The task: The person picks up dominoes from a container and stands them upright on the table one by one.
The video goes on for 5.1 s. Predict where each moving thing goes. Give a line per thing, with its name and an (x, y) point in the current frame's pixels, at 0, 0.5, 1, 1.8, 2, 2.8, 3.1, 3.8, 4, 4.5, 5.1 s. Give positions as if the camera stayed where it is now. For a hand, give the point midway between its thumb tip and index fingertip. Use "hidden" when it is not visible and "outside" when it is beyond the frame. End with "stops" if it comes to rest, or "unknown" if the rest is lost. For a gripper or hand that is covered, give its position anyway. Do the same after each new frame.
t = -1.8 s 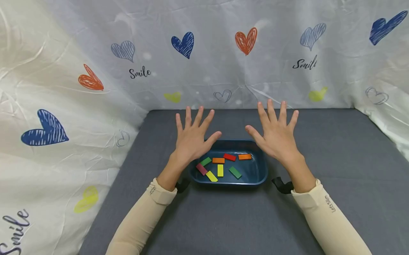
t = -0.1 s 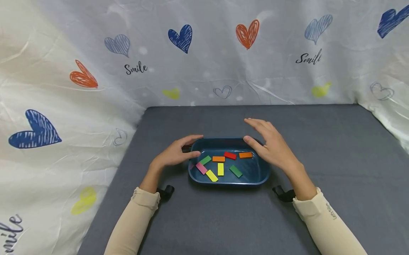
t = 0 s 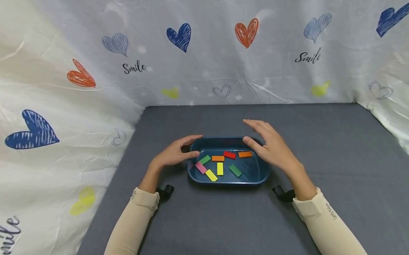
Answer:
green domino: (235, 170) (235, 170) (235, 170) (235, 176) (234, 176) hidden hidden hidden hidden (235, 179) (235, 180)
right hand: (242, 131) (232, 146) (225, 161) (222, 166) (223, 166) (223, 172) (224, 173) (225, 173) (226, 172) (228, 173) (231, 176)

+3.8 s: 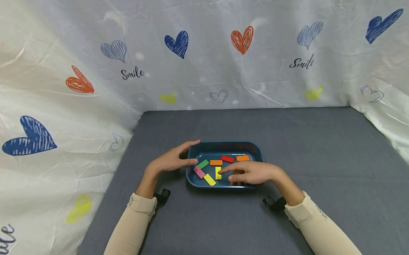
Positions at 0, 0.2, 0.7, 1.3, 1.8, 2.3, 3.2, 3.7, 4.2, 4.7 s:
green domino: hidden hidden (234, 182) (233, 183) (234, 184) (262, 146) (272, 146) stops
right hand: (223, 177) (224, 176) (226, 176) (230, 180) (231, 182) (260, 146) (271, 146) (270, 144) (251, 140) (225, 154)

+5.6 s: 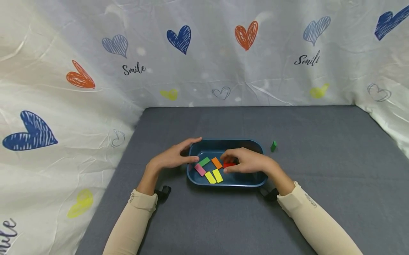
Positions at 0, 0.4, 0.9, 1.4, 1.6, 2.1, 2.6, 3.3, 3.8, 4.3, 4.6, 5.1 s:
red domino: (229, 165) (227, 175) (232, 182) hidden hidden hidden (230, 183) (230, 182) (231, 183) (240, 166) (260, 147) (284, 133)
right hand: (221, 166) (222, 174) (224, 178) (225, 182) (225, 183) (226, 182) (227, 180) (228, 179) (227, 179) (239, 167) (258, 148) (283, 131)

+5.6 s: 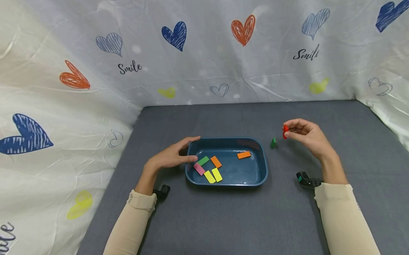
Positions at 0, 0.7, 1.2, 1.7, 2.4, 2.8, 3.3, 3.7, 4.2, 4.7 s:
red domino: (286, 132) (280, 143) stops
orange domino: (243, 154) (243, 154) (243, 154) (243, 154) (243, 154) (243, 154) (242, 155) (240, 155) (231, 162) (233, 169)
right hand: (284, 130) (278, 142) (278, 143) (278, 139) (246, 143) (233, 153) (231, 155) (230, 156) (226, 159) (230, 168)

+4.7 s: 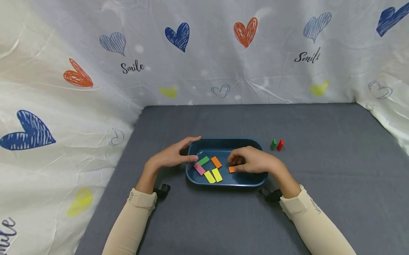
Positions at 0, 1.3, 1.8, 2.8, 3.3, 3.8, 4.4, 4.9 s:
orange domino: (233, 169) (235, 180) (233, 182) (233, 182) (233, 182) (238, 174) (280, 137) (291, 131)
right hand: (230, 168) (230, 179) (229, 182) (228, 181) (231, 183) (237, 176) (278, 139) (289, 132)

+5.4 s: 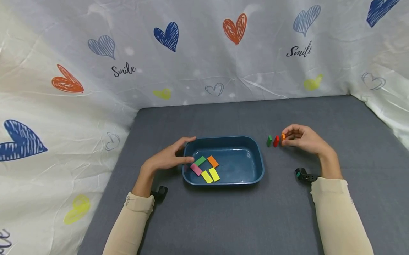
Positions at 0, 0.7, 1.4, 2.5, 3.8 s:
right hand: (281, 139) (281, 141) (257, 129) (208, 164) (214, 159)

